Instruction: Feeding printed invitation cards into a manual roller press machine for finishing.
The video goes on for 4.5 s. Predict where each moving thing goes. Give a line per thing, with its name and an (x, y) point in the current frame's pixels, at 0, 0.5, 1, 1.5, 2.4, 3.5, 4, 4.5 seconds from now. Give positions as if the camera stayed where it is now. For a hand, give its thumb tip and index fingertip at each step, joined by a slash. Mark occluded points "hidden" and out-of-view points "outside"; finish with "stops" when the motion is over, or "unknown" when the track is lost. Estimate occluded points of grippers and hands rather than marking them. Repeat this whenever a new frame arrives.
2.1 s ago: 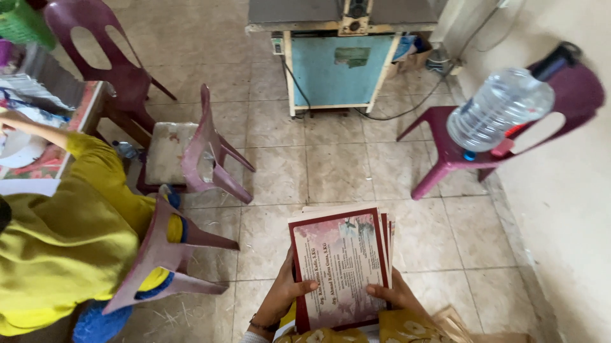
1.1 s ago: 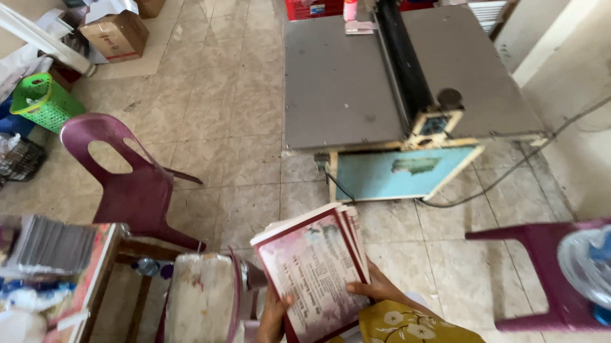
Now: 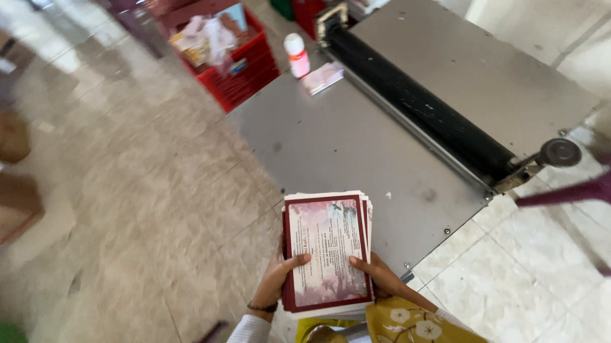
thick stack of maroon invitation cards: (327, 253) (325, 168) (317, 142) (315, 145) (312, 147) (319, 147) (316, 131) (314, 124)
left hand: (310, 256)/(294, 227) (312, 180)/(328, 126) (305, 176)/(335, 125) (308, 175)/(339, 131) (311, 188)/(331, 133) (280, 145)/(312, 113) (289, 114)/(323, 93) (292, 127)/(327, 105)
right hand: (350, 260)/(343, 249) (318, 189)/(317, 185) (405, 261)/(402, 259) (395, 271)/(396, 275) (400, 290)/(402, 292) (331, 184)/(362, 150) (315, 166)/(358, 154) (350, 123)/(347, 126)

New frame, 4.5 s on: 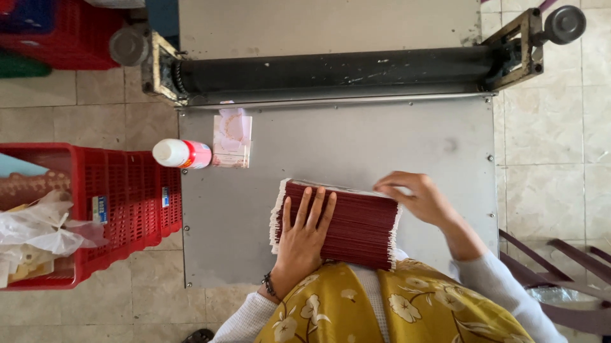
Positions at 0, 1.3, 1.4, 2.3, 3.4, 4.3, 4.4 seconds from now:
maroon-bordered photo invitation card: hidden (354, 142) (352, 130) (346, 35) hidden hidden hidden
maroon-bordered photo invitation card: hidden hidden hidden (354, 138) (344, 36) stops
maroon-bordered photo invitation card: hidden hidden hidden hidden (355, 144) (343, 59) (343, 59)
left hand: (310, 244)/(336, 197) (324, 220)/(334, 196) (326, 218)/(333, 195) (323, 219)/(334, 196) (320, 225)/(332, 202) (314, 250)/(328, 194) (316, 250)/(327, 193)
right hand: (381, 189)/(373, 190) (384, 177)/(367, 172) (377, 161)/(359, 153) (383, 165)/(376, 160) (384, 184)/(369, 176) (352, 260)/(343, 194) (354, 258)/(343, 194)

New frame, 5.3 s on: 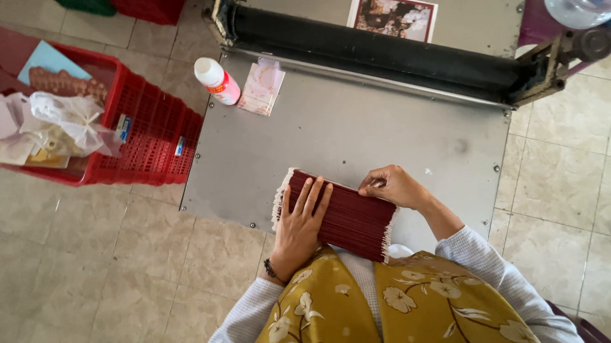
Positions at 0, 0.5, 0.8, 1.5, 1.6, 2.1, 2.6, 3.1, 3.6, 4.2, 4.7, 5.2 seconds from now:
maroon-bordered photo invitation card: hidden (318, 166) (328, 151) outside outside outside outside outside outside hidden hidden hidden
maroon-bordered photo invitation card: hidden hidden hidden hidden hidden (332, 158) (368, 113) (377, 10) (377, 10) (377, 10) (377, 10) hidden
maroon-bordered photo invitation card: hidden hidden hidden hidden hidden hidden hidden hidden (337, 114) (358, 6) stops
maroon-bordered photo invitation card: hidden hidden hidden hidden hidden hidden hidden hidden hidden hidden (336, 150) (374, 99)
left hand: (319, 225)/(333, 186) (317, 213)/(333, 187) stops
right hand: (358, 193)/(360, 190) (362, 187)/(357, 185) (384, 168)/(371, 160) (372, 133)/(367, 129) (356, 178)/(347, 175) (361, 172)/(361, 171) (377, 145)/(374, 138) (344, 190)/(341, 186) (388, 153)/(383, 149) (353, 147)/(351, 142) (369, 163)/(367, 157) (382, 125)/(381, 119)

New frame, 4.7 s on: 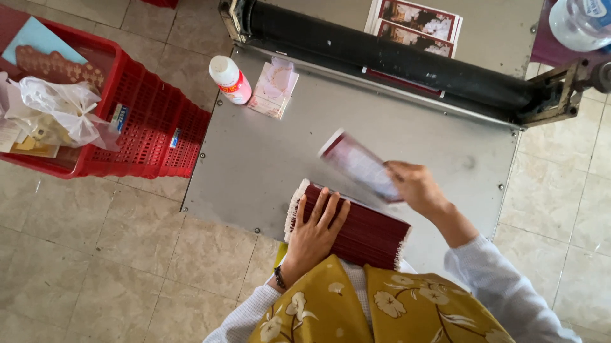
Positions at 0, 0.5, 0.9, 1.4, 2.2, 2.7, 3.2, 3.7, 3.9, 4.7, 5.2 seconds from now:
maroon-bordered photo invitation card: (363, 167) (395, 111) (423, 32) (423, 32) (423, 32) hidden hidden hidden hidden hidden hidden
maroon-bordered photo invitation card: hidden hidden (361, 200) (390, 152) (423, 29) (423, 29) (423, 29) (423, 29) (423, 29) hidden hidden
maroon-bordered photo invitation card: hidden hidden hidden hidden (351, 190) (355, 176) (389, 130) (408, 92) stops
maroon-bordered photo invitation card: hidden hidden hidden hidden hidden hidden hidden (351, 195) (376, 160) (427, 33) (427, 33)
right hand: (384, 175)/(381, 169) (394, 134)/(393, 128) (356, 205)/(354, 195) (394, 180)/(389, 178) (358, 203)/(355, 186) (377, 181)/(371, 174) (390, 156)/(388, 148) (362, 198)/(357, 196) (400, 173)/(392, 162) (363, 184)/(354, 179) (391, 185)/(387, 184)

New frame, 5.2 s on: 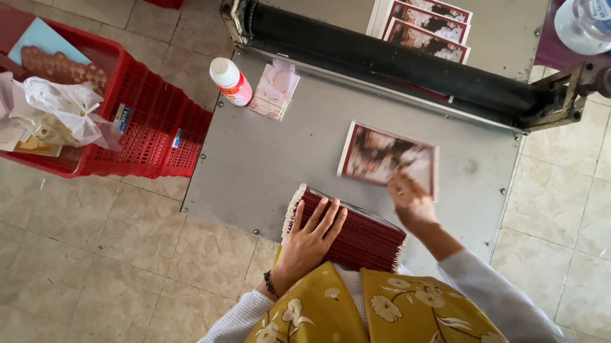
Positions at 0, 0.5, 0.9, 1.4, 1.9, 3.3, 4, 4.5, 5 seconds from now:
thick stack of maroon invitation cards: (346, 232) (344, 231) (345, 231) (346, 232) (347, 225) (345, 194) (350, 221) (345, 237) (344, 237)
maroon-bordered photo invitation card: (389, 160) (407, 96) (407, 96) (407, 96) (407, 96) hidden hidden hidden hidden
maroon-bordered photo invitation card: hidden hidden (351, 188) (385, 154) (393, 93) hidden hidden hidden hidden
thin stack of photo invitation cards: hidden hidden hidden hidden hidden (426, 21) (500, 201) (458, 241) (460, 230)
left hand: (332, 229)/(347, 211) (332, 229)/(347, 211) (334, 230)/(346, 213) (327, 229)/(345, 209) (314, 223)/(346, 206) (357, 206)/(352, 192) (336, 220)/(352, 198) (329, 231)/(350, 212) (330, 239)/(347, 215)
right hand: (392, 186)/(387, 186) (374, 147)/(375, 139) (362, 193)/(356, 187) (388, 186)/(382, 175) (415, 91)/(415, 83) (417, 19)/(432, 10) (530, 205)/(542, 229) (447, 220)/(461, 215) (360, 216)/(363, 210)

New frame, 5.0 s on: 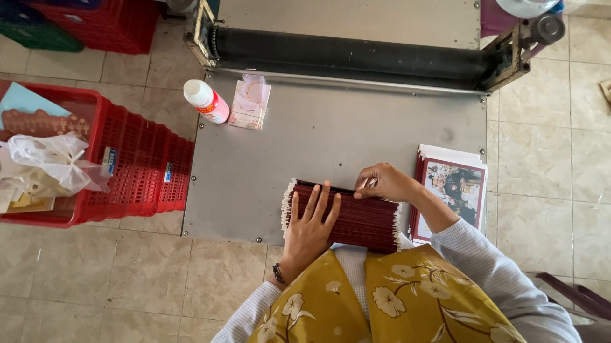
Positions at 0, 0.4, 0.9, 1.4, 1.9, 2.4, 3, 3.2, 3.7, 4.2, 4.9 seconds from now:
maroon-bordered photo invitation card: (346, 191) (338, 178) (365, 107) (367, 23) (367, 23) (367, 23) hidden hidden hidden hidden hidden
maroon-bordered photo invitation card: hidden hidden hidden (341, 186) (358, 126) (362, 21) (362, 21) (362, 21) (362, 21) (362, 21) hidden
maroon-bordered photo invitation card: hidden hidden hidden hidden hidden hidden (340, 185) (334, 181) (360, 134) (366, 82) (366, 82)
maroon-bordered photo invitation card: hidden hidden hidden hidden hidden hidden hidden hidden hidden (343, 189) (364, 99)
right hand: (353, 196)/(355, 190) (366, 179)/(361, 179) (374, 127)/(371, 120) (355, 191)/(346, 189) (370, 150)/(367, 147) (347, 187)/(347, 186) (351, 187)/(350, 192) (349, 188)/(353, 192) (362, 161)/(364, 156) (352, 198)/(340, 181) (373, 120)/(370, 119)

